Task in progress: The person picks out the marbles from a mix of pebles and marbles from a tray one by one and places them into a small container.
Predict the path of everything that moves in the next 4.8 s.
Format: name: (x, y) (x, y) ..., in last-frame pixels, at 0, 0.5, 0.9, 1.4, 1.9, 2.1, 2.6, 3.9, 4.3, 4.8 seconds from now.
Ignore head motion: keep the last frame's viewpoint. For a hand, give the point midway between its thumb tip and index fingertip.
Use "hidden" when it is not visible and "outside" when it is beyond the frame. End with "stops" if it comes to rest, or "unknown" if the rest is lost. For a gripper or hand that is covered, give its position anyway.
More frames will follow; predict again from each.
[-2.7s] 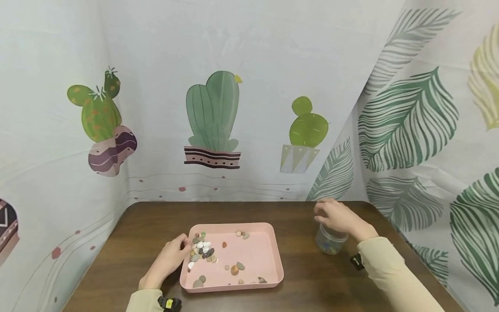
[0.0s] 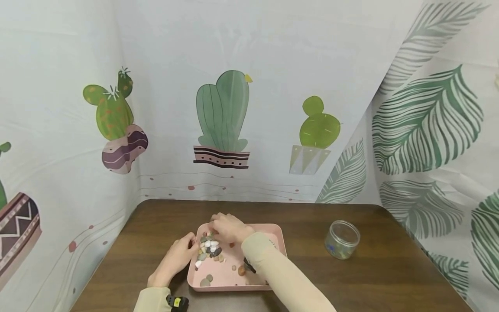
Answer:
greenish glass marble: (211, 232) (222, 229) (240, 227) (272, 216) (300, 213) (311, 216) (333, 220) hidden hidden hidden
right hand: (216, 237) (225, 231) (243, 230) (273, 220) (300, 218) (312, 221) (335, 224) (338, 230) (335, 220) (294, 219)

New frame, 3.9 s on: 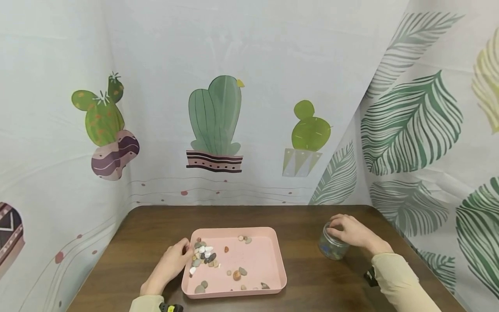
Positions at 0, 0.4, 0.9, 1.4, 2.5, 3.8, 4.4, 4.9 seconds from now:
brownish glass marble: (198, 240) (198, 240) (198, 240) (198, 240) (199, 240) (203, 235) (231, 229) (264, 215)
right hand: (330, 231) (328, 220) (287, 221) (245, 229) (203, 245) (215, 244) (233, 231) (265, 218)

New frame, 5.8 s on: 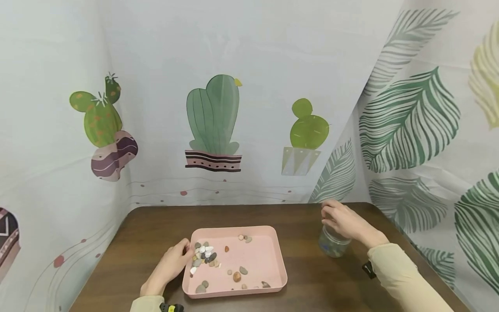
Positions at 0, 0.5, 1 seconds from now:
right hand: (326, 223) (337, 231) (336, 232)

